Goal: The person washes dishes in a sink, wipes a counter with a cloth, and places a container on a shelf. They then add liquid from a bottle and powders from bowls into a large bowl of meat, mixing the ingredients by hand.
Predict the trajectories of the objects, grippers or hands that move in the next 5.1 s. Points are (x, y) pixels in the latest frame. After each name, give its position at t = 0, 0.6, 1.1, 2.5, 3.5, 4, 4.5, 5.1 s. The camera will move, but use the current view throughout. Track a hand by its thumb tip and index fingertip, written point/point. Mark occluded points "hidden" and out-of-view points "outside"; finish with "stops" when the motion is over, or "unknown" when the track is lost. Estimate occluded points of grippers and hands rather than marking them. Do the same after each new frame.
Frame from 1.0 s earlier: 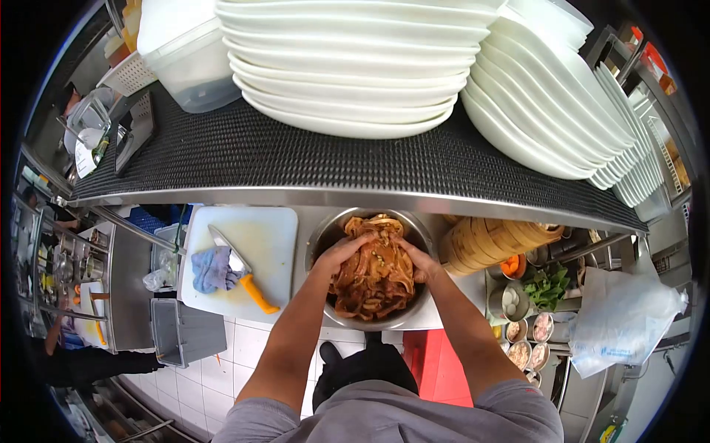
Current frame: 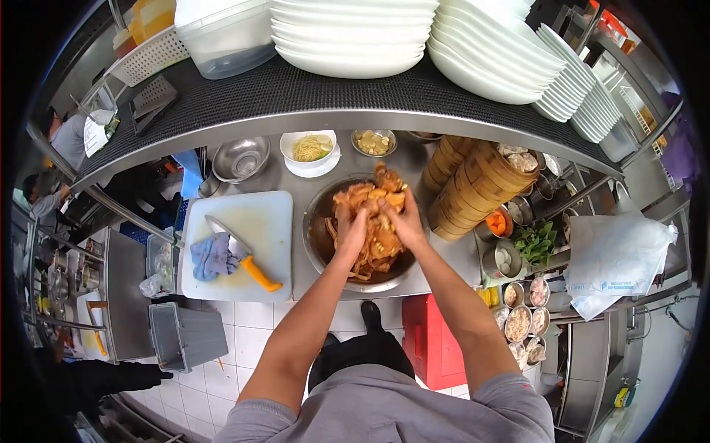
left hand: (365, 204)/(358, 192) (349, 225)/(342, 244) (348, 222)/(350, 222) (352, 211)/(342, 226) (369, 215)/(349, 187) (369, 213)/(358, 189) (362, 215)/(358, 196) (364, 274)/(354, 240)
right hand: (380, 200)/(391, 187) (367, 200)/(378, 188) (365, 203)/(372, 197) (400, 211)/(405, 220) (389, 213)/(393, 190) (398, 237)/(396, 220) (400, 246)/(397, 232) (388, 203)/(392, 217)

